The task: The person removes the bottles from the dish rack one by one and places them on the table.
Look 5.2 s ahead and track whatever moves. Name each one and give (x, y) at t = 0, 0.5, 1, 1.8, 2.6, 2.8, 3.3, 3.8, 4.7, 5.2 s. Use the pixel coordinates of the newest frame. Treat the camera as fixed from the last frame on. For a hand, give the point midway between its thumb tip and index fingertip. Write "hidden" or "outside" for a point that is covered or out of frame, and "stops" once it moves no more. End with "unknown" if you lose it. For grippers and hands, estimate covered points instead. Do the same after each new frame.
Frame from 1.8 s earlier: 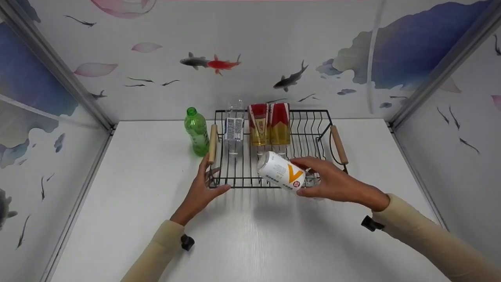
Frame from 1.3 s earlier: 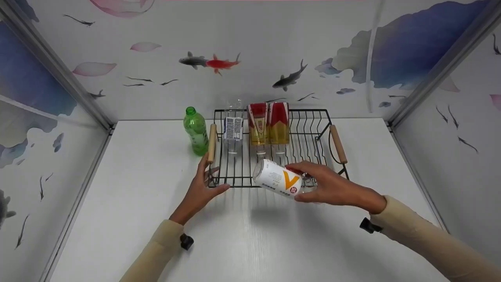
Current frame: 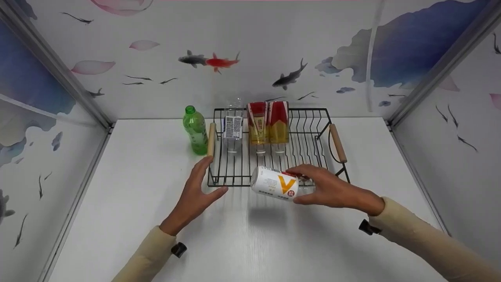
clear bottle with white and orange label: (279, 184) (279, 184) (277, 189) (273, 201) (276, 209) (276, 210) (277, 211) (275, 212) (265, 207) (257, 202)
left hand: (225, 172) (234, 179) (245, 189) (259, 198) (273, 209) (275, 210) (280, 212) (279, 214) (266, 211) (258, 207)
right hand: (292, 188) (292, 188) (289, 191) (287, 202) (285, 210) (284, 211) (284, 212) (281, 215) (287, 196) (290, 182)

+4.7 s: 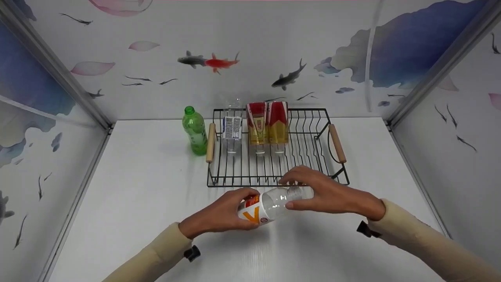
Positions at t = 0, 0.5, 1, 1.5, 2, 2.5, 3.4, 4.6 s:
clear bottle with white and orange label: (265, 207) (256, 203) (243, 198) (228, 192) (211, 184) (198, 178) (180, 169) (173, 157)
left hand: (265, 212) (257, 208) (246, 202) (231, 195) (216, 188) (203, 184) (187, 175) (179, 161)
right hand: (286, 196) (290, 182) (295, 171) (299, 165) (301, 160) (304, 156) (305, 152) (307, 151)

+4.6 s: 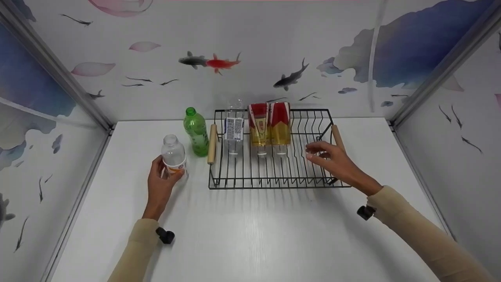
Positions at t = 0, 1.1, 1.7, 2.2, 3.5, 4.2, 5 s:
left hand: (180, 163) (179, 160) (175, 172) (186, 181) (220, 171) (223, 168) (223, 168)
right hand: (309, 152) (309, 152) (312, 151) (313, 150) (310, 146) (307, 143) (304, 139)

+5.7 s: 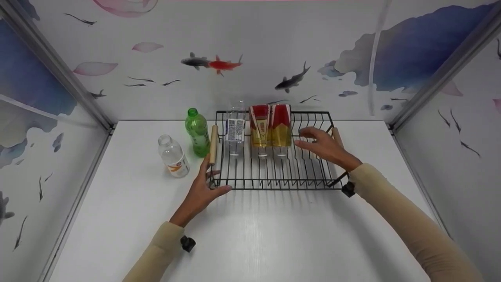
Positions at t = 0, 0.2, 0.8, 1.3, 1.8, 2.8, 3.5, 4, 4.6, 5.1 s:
bottle with red and gold label: (281, 128) (281, 128) (281, 128) (281, 128) (280, 128) (281, 128) (294, 124) (299, 126) (299, 133) (299, 139)
right hand: (300, 138) (298, 137) (295, 136) (292, 136) (287, 137) (287, 139) (299, 135) (305, 136) (307, 144) (309, 150)

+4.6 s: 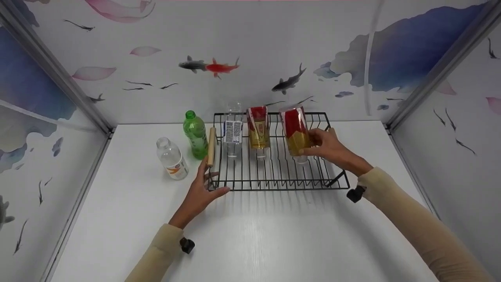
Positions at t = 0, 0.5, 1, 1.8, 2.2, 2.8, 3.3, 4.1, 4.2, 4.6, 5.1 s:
bottle with red and gold label: (296, 133) (296, 139) (292, 149) (280, 166) (279, 170) (279, 172) (280, 178) (272, 189) (271, 191) (274, 195) (276, 199)
left hand: (222, 171) (222, 171) (222, 171) (222, 171) (223, 171) (220, 170) (227, 173) (259, 189) (262, 190) (270, 195) (276, 200)
right hand: (304, 145) (306, 150) (304, 161) (294, 175) (293, 178) (296, 177) (296, 179) (289, 185) (289, 186) (288, 189) (289, 194)

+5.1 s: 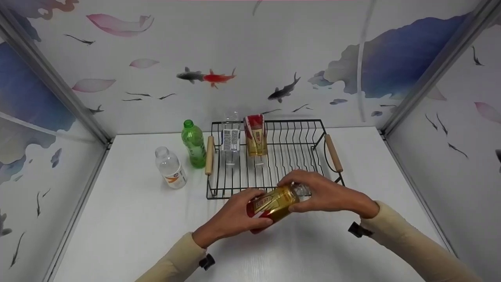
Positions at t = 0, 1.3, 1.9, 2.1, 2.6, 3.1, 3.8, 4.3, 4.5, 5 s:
bottle with red and gold label: (275, 205) (286, 210) (290, 214) (293, 213) (296, 212) stops
left hand: (275, 206) (287, 216) (293, 219) (297, 218) (300, 214) (292, 215) (273, 215) (257, 214) (252, 212) (238, 200)
right hand: (287, 200) (294, 172) (297, 172) (297, 172) (299, 169) (300, 165) stops

